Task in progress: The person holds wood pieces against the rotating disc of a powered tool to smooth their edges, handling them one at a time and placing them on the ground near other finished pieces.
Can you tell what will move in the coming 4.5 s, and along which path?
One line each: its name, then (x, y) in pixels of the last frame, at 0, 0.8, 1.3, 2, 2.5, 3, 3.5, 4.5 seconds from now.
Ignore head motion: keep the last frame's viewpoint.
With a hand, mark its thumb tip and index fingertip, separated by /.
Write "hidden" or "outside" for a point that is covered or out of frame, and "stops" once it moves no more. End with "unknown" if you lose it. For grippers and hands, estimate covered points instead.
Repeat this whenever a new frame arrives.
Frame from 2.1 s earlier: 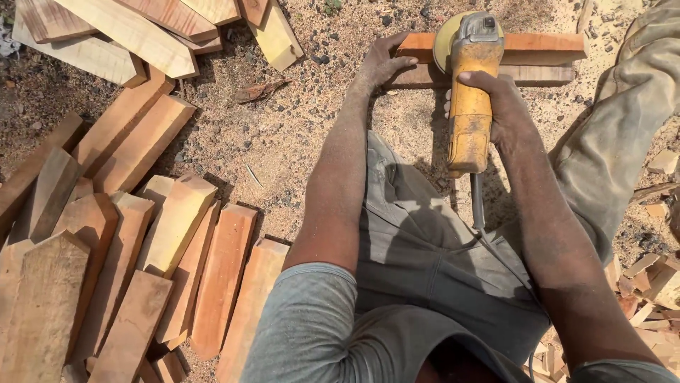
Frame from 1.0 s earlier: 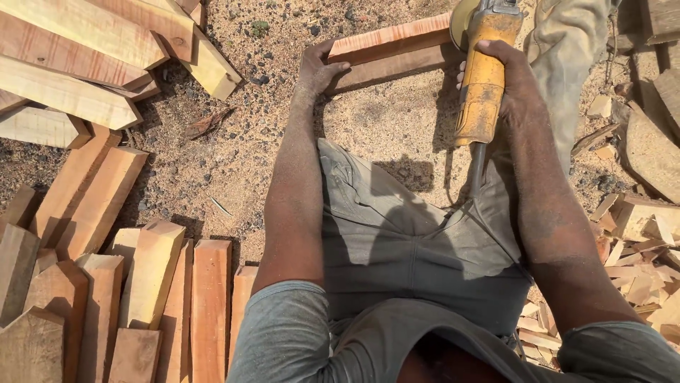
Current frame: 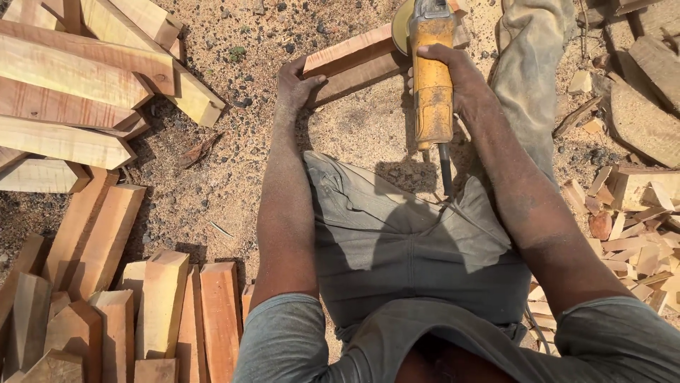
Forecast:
yellow angle grinder: (432, 77) (441, 83) (370, 100) (387, 108) (416, 95) (414, 77) (449, 65) (404, 94)
pointed wood piece with red and pale grain: (377, 45) (350, 71) (347, 72) (343, 79) (352, 74) (355, 64) (342, 62) (359, 66)
left hand: (324, 80)/(314, 57) (267, 75)/(285, 98) (274, 83)/(286, 94) (278, 80)/(282, 92) (276, 75)/(283, 92) (265, 86)/(278, 98) (343, 119)/(342, 60) (328, 107)/(307, 50)
right hand: (422, 50)/(416, 58) (433, 59)/(427, 59) (356, 85)/(355, 86) (376, 90)/(375, 92) (407, 72)/(402, 73) (405, 53)/(400, 58) (446, 42)/(437, 43) (392, 77)/(389, 81)

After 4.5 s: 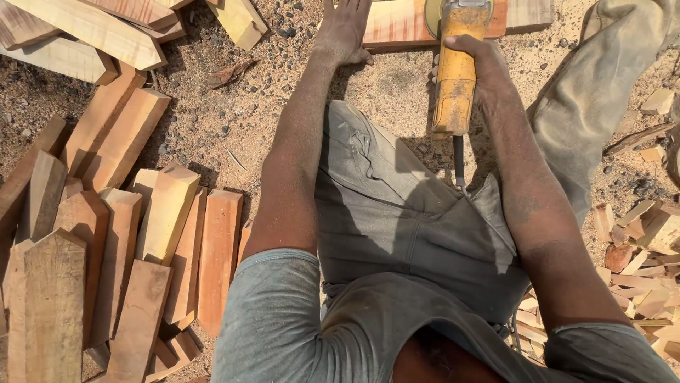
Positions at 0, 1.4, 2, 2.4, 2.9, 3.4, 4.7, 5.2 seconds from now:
yellow angle grinder: (458, 66) (493, 69) (491, 56) (491, 60) (525, 66) (530, 65) (464, 52) (558, 37)
pointed wood piece with red and pale grain: (416, 21) (415, 21) (416, 18) (415, 9) (406, 18) (425, 12) (414, 11) outside
left hand: (370, 61)/outside (370, 52)/(354, 23) (366, 54)/(358, 1) (352, 31)/outside (358, 43)/(324, 42) (375, 33)/(359, 3) (362, 40)/(355, 10) (365, 39)/(359, 8)
right hand: (451, 43)/(446, 47) (498, 38)/(487, 41) (495, 23)/(483, 31) (493, 31)/(482, 36) (537, 35)/(523, 32) (546, 22)/(529, 24) (461, 14)/(453, 22) outside

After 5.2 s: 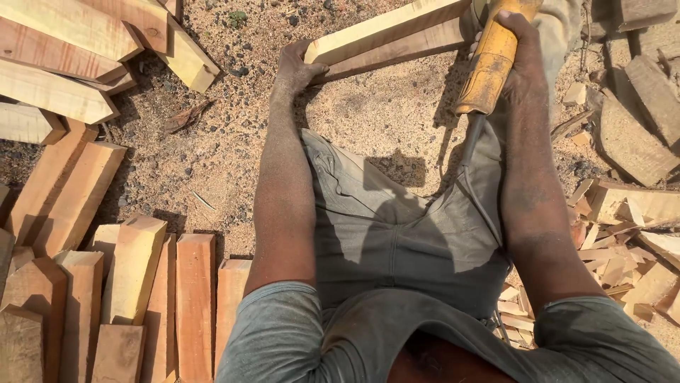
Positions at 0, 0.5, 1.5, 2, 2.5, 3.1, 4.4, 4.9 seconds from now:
yellow angle grinder: (493, 53) (486, 68) (450, 81) (411, 86) (432, 80) (446, 58) (455, 73) (412, 74)
pointed wood piece with red and pale grain: (388, 30) (369, 50) (372, 57) (369, 50) (364, 46) (371, 33) (367, 48) (363, 51)
left hand: (324, 72)/(314, 45) (321, 87)/(294, 36) (322, 91)/(312, 45) (319, 91)/(317, 43) (315, 85)/(308, 41) (319, 83)/(309, 33) (343, 88)/(315, 31) (343, 83)/(320, 37)
right hand: (502, 17)/(488, 21) (494, 32)/(479, 34) (448, 51)/(438, 57) (403, 72)/(399, 78) (425, 56)/(415, 63) (446, 29)/(436, 36) (454, 46)/(442, 47) (406, 48)/(400, 50)

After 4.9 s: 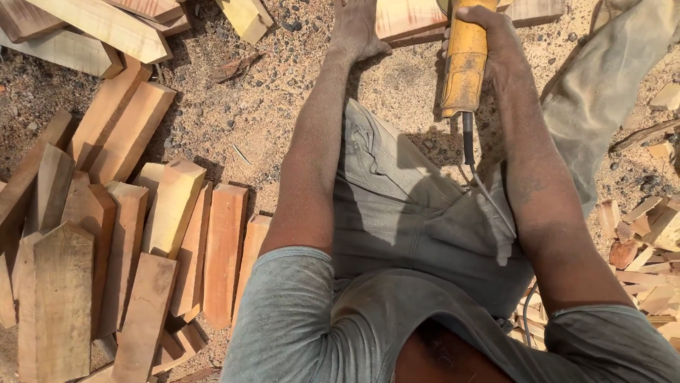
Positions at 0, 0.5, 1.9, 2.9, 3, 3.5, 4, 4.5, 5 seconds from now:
yellow angle grinder: (467, 47) (472, 62) (518, 43) hidden hidden hidden hidden (561, 66) (534, 72)
pointed wood piece with red and pale grain: (420, 13) (421, 12) outside hidden hidden hidden hidden (51, 93) (51, 93)
pointed peach-colored wood piece: (253, 255) (253, 255) (253, 255) (253, 255) (253, 255) (174, 306) (193, 300) (388, 9) (422, 10)
left hand: (391, 48)/outside (389, 42)/(370, 9) (382, 38)/outside (205, 195)/(181, 194) (181, 228)/(155, 232) (241, 278)/(197, 270) (231, 261)/(216, 264) (378, 7)/outside (354, 41)/(350, 6)
right hand: (466, 14)/(459, 17) (470, 30)/(462, 33) (521, 16)/(510, 20) unknown

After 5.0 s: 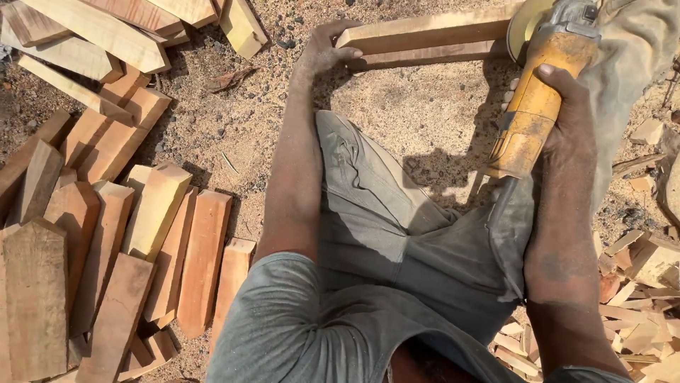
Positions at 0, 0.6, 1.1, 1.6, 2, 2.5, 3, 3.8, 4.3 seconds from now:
yellow angle grinder: (540, 98) (423, 80) (430, 76) (524, 70) (536, 73) (452, 89) (495, 78) (500, 100) (436, 89)
pointed peach-colored wood piece: (430, 32) (480, 16) (470, 19) (439, 28) (412, 26) (421, 34) (415, 38) (410, 42) (414, 33)
left hand: (361, 58)/(359, 24) (379, 48)/(367, 14) (369, 50)/(356, 20) (361, 51)/(356, 21) (334, 58)/(332, 46) (327, 14)/(332, 43) (327, 19)/(336, 43) stops
right hand: (545, 68)/(532, 63) (410, 52)/(407, 53) (417, 47)/(414, 49) (527, 32)/(511, 37) (542, 46)/(532, 44) (443, 67)/(440, 67) (496, 43)/(484, 45) (500, 67)/(487, 69) (431, 72)/(429, 75)

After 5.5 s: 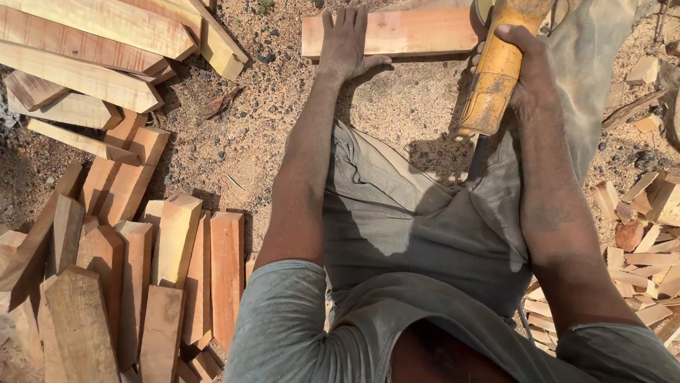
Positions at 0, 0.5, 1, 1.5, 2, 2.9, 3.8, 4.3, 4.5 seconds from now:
yellow angle grinder: (500, 64) (439, 69) (485, 63) (465, 71) (512, 60) (466, 73) (405, 78) (488, 64) (509, 60)
pointed peach-colored wood piece: (393, 33) (389, 36) (393, 36) (399, 31) (398, 26) (420, 24) (431, 20) (415, 24) (417, 23)
left hand: (389, 63)/(363, 3) (368, 80)/(340, 23) (363, 74)/(344, 26) (366, 74)/(345, 26) (349, 54)/(309, 44) (359, 57)/(344, 30) (360, 52)/(346, 26) (353, 56)/(342, 32) (348, 58)/(337, 34)
right hand: (504, 29)/(491, 28) (431, 47)/(426, 50) (479, 34)/(472, 38) (455, 53)/(452, 57) (516, 29)/(504, 30) (457, 45)/(449, 48) (391, 53)/(390, 59) (482, 29)/(475, 36) (510, 25)/(502, 27)

